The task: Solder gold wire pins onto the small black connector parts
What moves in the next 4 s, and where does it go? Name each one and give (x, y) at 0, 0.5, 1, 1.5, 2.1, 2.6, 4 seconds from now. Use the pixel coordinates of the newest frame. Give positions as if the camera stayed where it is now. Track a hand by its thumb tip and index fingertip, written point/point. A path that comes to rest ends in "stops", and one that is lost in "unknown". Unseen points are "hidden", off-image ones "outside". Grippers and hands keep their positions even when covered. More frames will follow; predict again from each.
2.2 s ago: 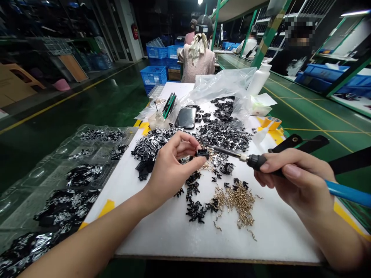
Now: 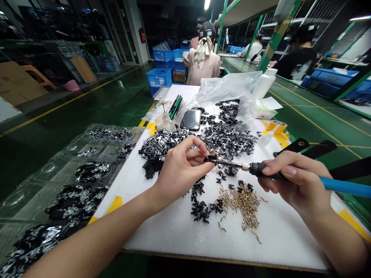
blue soldering iron: (285, 175) (300, 170) (266, 167) (264, 168) (267, 171) (262, 171) (257, 175)
small black connector part: (210, 158) (212, 157) (241, 191) (242, 191) (229, 172) stops
left hand: (214, 164)/(204, 158) (215, 162)/(201, 155) (225, 201)/(235, 205) (226, 203)/(239, 197) (232, 176)/(225, 171) (235, 184)/(229, 173) (233, 176)/(229, 172)
right hand: (281, 168)/(270, 173) (300, 164)/(285, 170) (242, 174)/(253, 173) (242, 179)/(250, 171) (239, 176)/(253, 173) (236, 175)/(248, 172) (232, 181)/(241, 172)

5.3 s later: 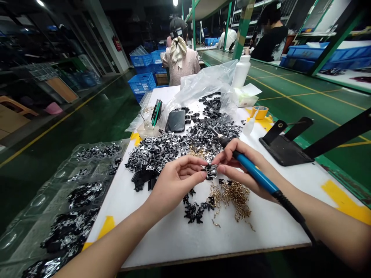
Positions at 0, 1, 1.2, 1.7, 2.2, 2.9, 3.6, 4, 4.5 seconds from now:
blue soldering iron: (241, 158) (241, 167) (255, 152) (219, 176) (217, 172) (239, 161) (239, 162) (238, 170) (238, 172)
small black connector part: (211, 171) (209, 171) (196, 163) (172, 143) (180, 152) (196, 174) (195, 173) (203, 174) (205, 174)
left hand: (211, 172)/(207, 166) (206, 168)/(207, 166) (194, 155)/(200, 159) (174, 147)/(172, 136) (183, 154)/(186, 146) (212, 180)/(211, 169) (210, 176)/(210, 168) (209, 178)/(210, 161) (211, 180)/(214, 164)
right hand: (220, 167)/(230, 162) (219, 175)/(230, 169) (230, 155)/(242, 154) (208, 170)/(213, 174) (214, 170)/(214, 175) (217, 170)/(233, 166) (217, 170)/(231, 166) (215, 176)/(228, 173) (215, 175)/(227, 173)

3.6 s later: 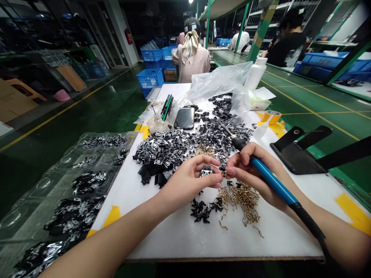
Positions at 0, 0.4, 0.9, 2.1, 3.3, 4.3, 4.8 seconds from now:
blue soldering iron: (257, 164) (255, 172) (254, 174) (260, 173) (257, 176) (265, 179) (257, 184)
small black connector part: (207, 171) (215, 172) (218, 173) (223, 176) (224, 168) (225, 169) (219, 172)
left hand: (225, 176)/(222, 168) (222, 177)/(222, 161) (225, 179)/(227, 164) (222, 172)/(230, 172) (223, 168)/(221, 159) (220, 183)/(223, 169) (221, 181)/(221, 171)
right hand: (232, 170)/(247, 167) (229, 176)/(244, 175) (228, 175)/(243, 174) (233, 177)/(248, 175) (231, 182)/(245, 180) (236, 179)/(252, 178) (234, 181)/(249, 186)

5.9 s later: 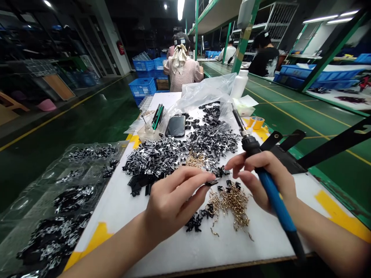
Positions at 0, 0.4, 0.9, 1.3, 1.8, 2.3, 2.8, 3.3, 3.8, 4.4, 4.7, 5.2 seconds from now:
blue soldering iron: (263, 175) (268, 169) (258, 185) (258, 184) (264, 185) (228, 193) (223, 197) (216, 192) (229, 180) (228, 182) (230, 181) (240, 178)
small black connector part: (211, 182) (197, 170) (189, 161) (188, 161) (189, 160) (165, 138) (160, 140) (172, 149) (191, 177) (197, 182) (201, 184) (206, 188)
left hand: (199, 192)/(213, 179) (197, 181)/(202, 166) (192, 162)/(189, 155) (192, 162)/(191, 156) (191, 161)/(188, 155) (166, 141)/(164, 136) (156, 141)/(154, 136) (169, 152)/(170, 142) (192, 174)/(193, 166) (207, 185)/(208, 183) (207, 186)/(206, 183) (218, 196)/(210, 179)
right hand: (238, 176)/(246, 176) (257, 168)/(241, 164) (246, 183)/(237, 192) (246, 180)/(237, 190) (253, 180)/(244, 192) (213, 190)/(223, 192) (225, 196)/(218, 199) (222, 203)/(210, 197) (220, 186)/(220, 185) (214, 189)/(219, 189) (215, 187)/(216, 187) (221, 185)/(228, 183)

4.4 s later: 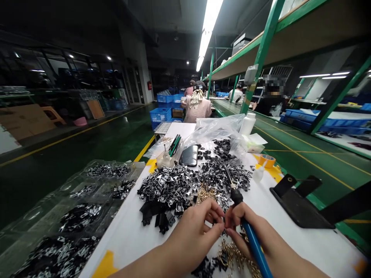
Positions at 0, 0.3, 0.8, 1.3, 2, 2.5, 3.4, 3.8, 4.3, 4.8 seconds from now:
blue soldering iron: (246, 224) (249, 223) (260, 221) (261, 219) (263, 219) (262, 218) (258, 219) (258, 219) (259, 218) (263, 221)
small black connector part: (216, 218) (219, 221) (224, 227) (225, 223) (221, 218) (226, 215) (225, 220) (225, 219) (226, 218) (228, 221)
left hand: (225, 223)/(225, 221) (225, 224)/(223, 220) (237, 238)/(227, 217) (232, 223)/(225, 215) (225, 225)/(220, 211) (226, 220)/(227, 208) (228, 228)/(230, 212) (223, 228)/(232, 212) (227, 227)/(230, 210) (234, 231)/(232, 213)
right hand: (231, 230)/(237, 230) (233, 227)/(234, 227) (240, 225)/(248, 224) (239, 223)/(247, 219) (242, 223)/(252, 221) (242, 222)/(252, 220) (236, 221)/(246, 219) (236, 221)/(246, 219) (238, 221)/(249, 220) (239, 219)/(253, 220)

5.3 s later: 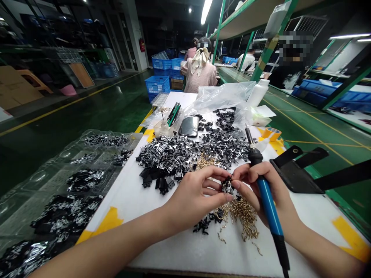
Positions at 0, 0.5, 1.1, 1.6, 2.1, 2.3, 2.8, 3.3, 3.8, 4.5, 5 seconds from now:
blue soldering iron: (263, 185) (275, 183) (268, 190) (259, 194) (260, 196) (260, 196) (269, 190) (270, 192) (267, 192) (266, 188) (255, 195)
small black connector part: (228, 186) (229, 178) (228, 180) (222, 180) (223, 181) (223, 180) (228, 181) (230, 185) (230, 186) (226, 179) (222, 185)
left hand: (239, 199)/(232, 179) (230, 179)/(232, 173) (226, 175)/(229, 176) (228, 187)/(228, 173) (226, 188)/(229, 175) (225, 188)/(229, 174) (219, 189)/(231, 175) (218, 192)/(238, 180) (219, 194)/(238, 181) (222, 186)/(229, 173) (222, 190)/(227, 183)
right hand: (238, 183)/(251, 183) (250, 183)/(265, 184) (242, 189)/(255, 190) (237, 193)/(246, 195) (237, 195)/(245, 197) (237, 194)/(247, 197) (241, 190)/(257, 188) (242, 191)/(257, 193) (240, 190)/(255, 192) (241, 190)/(255, 188) (237, 195)/(243, 198)

